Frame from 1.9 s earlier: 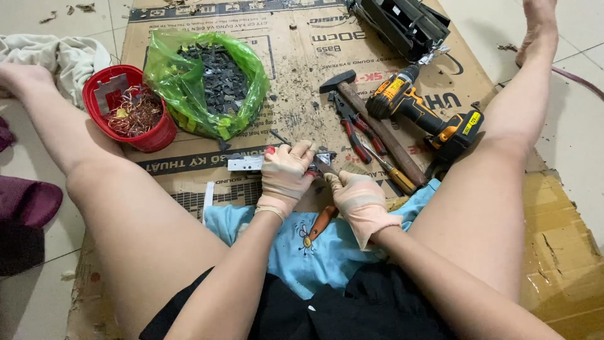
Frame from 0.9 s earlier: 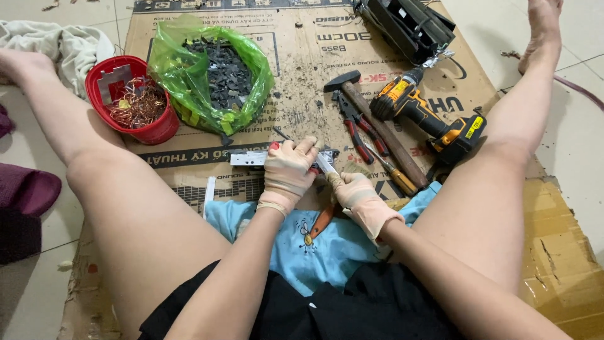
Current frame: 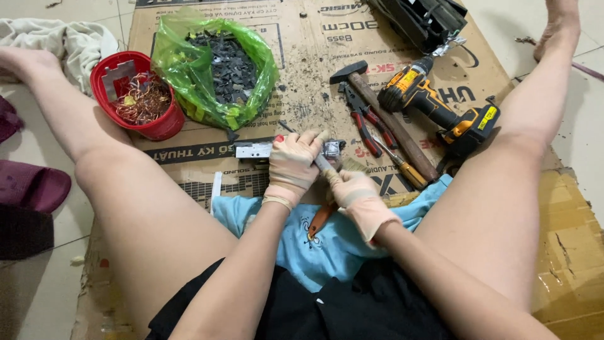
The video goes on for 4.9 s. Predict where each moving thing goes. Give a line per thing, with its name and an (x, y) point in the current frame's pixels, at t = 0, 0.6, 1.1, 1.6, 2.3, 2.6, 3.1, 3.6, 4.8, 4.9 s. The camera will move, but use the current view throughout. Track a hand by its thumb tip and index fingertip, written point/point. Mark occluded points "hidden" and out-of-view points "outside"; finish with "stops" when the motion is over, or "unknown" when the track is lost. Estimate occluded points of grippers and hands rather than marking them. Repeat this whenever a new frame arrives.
knife with yellow handle: (333, 178) (387, 144) (370, 152) (360, 157) (338, 181) (347, 161) (343, 164) (357, 165) (358, 153) (358, 153)
left hand: (317, 154)/(327, 135) (334, 168)/(338, 132) (307, 155)/(287, 120) (304, 160)/(282, 130) (293, 163)/(282, 131) (298, 160)/(282, 132) stops
right hand: (328, 169)/(330, 186) (377, 154)/(389, 148) (363, 155)/(359, 154) (353, 167)/(359, 152) (330, 192)/(327, 180) (334, 161)/(337, 157) (343, 176)/(343, 177) (346, 169)/(351, 167) (353, 144)/(355, 152) (351, 148)/(356, 151)

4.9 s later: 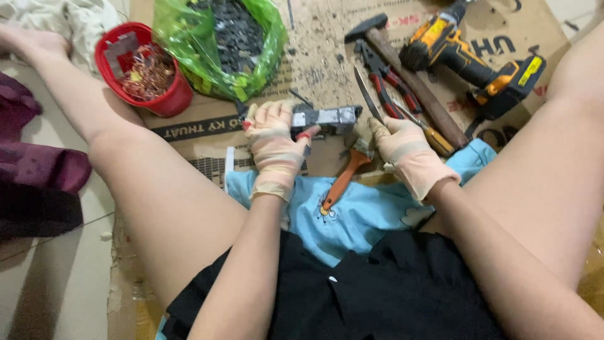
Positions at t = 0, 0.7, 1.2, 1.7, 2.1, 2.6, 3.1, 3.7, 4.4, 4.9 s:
knife with yellow handle: (380, 123) (364, 120) (351, 126) (335, 136) (338, 130) (333, 134) (331, 136) (333, 138) (334, 137) (347, 130)
left hand: (314, 131)/(295, 103) (314, 131)/(296, 103) (315, 131)/(297, 102) (310, 133)/(297, 100) (312, 136)/(290, 91) (318, 136)/(325, 84) (318, 136)/(320, 104) (317, 134)/(319, 108) (314, 134)/(324, 103) (313, 142)/(297, 82)
right hand: (373, 118)/(378, 121) (364, 113)/(366, 126) (345, 122)/(346, 136) (334, 131)/(337, 143) (336, 127)/(336, 143) (334, 130)/(335, 145) (331, 132)/(330, 149) (330, 134)/(332, 155) (330, 133)/(332, 170) (345, 122)/(350, 130)

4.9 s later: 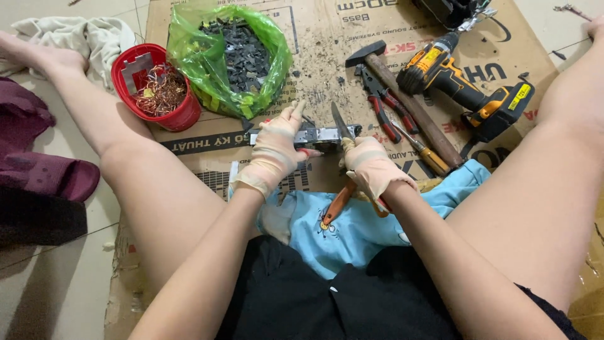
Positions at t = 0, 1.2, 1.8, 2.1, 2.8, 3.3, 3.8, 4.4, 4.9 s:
knife with yellow handle: (348, 145) (335, 141) (327, 148) (324, 151) (321, 154) (315, 154) (312, 150) (337, 141) (361, 147)
left hand: (315, 156)/(301, 99) (312, 151)/(306, 100) (310, 152)/(307, 97) (306, 160)/(315, 106) (301, 152)/(314, 112) (300, 147)/(319, 115) (301, 140)/(323, 113) (301, 152)/(311, 91) (294, 110)/(304, 97)
right hand: (347, 138)/(351, 146) (330, 133)/(327, 153) (320, 146)/(324, 160) (321, 146)/(323, 159) (319, 151)/(317, 168) (313, 149)/(303, 173) (309, 138)/(298, 153) (332, 129)/(329, 148) (366, 143)/(368, 146)

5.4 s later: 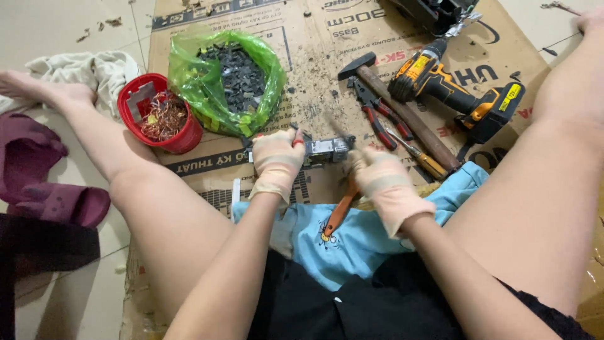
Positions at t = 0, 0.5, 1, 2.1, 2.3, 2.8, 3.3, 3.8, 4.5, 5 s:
knife with yellow handle: (355, 153) (359, 151) (396, 143) hidden hidden hidden hidden (415, 123) (359, 144) (358, 152)
paintbrush with orange handle: (349, 196) (349, 196) (349, 196) (364, 116) (367, 121) (371, 146) (363, 149) stops
left hand: (300, 132)/(294, 142) (304, 134)/(297, 138) (312, 166)/(300, 132) (306, 163)/(300, 139) (311, 165)/(299, 140) (311, 166)/(299, 140) (310, 167)/(300, 142) (320, 166)/(305, 138) stops
right hand: (349, 154)/(351, 163) (357, 151)/(363, 160) (394, 140)/(401, 142) (353, 122)/(358, 116) (358, 127)/(369, 121) (365, 144)/(347, 134) (385, 162)/(401, 152) (409, 121)/(418, 119) (361, 135)/(371, 121) (355, 149)/(355, 159)

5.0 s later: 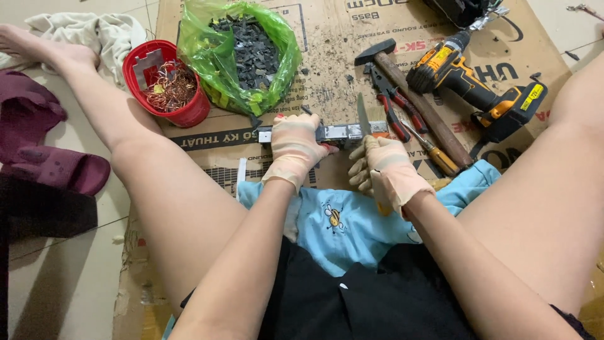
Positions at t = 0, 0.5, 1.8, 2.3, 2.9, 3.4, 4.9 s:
knife with yellow handle: (370, 141) (363, 144) (365, 149) (365, 147) (362, 149) (361, 144) (356, 158)
right hand: (368, 137)/(366, 149) (363, 138)/(360, 150) (362, 147)/(367, 157) (362, 145)/(362, 159) (361, 147)/(368, 153) (364, 154)/(360, 161) (360, 154)/(366, 159)

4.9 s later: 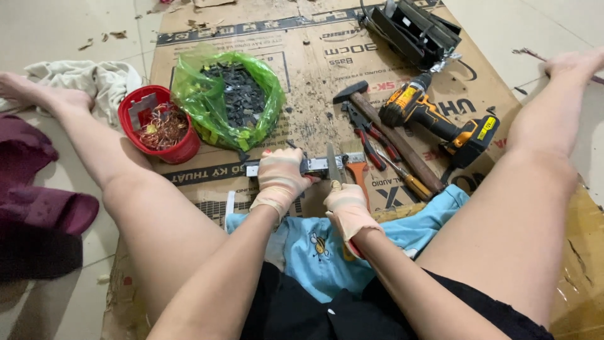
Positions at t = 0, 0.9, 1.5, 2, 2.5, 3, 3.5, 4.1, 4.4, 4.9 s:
knife with yellow handle: (336, 184) (335, 171) (324, 177) (320, 181) (333, 166) (365, 163) (347, 153) (344, 153) (342, 153) (349, 152)
right hand: (339, 180)/(345, 185) (337, 182)/(335, 188) (323, 177)/(325, 173) (317, 184)/(321, 186) (333, 167)/(334, 171) (365, 158)/(369, 165) (342, 153)/(346, 161) (347, 151)/(350, 159) (342, 154)/(344, 162) (350, 151)/(355, 157)

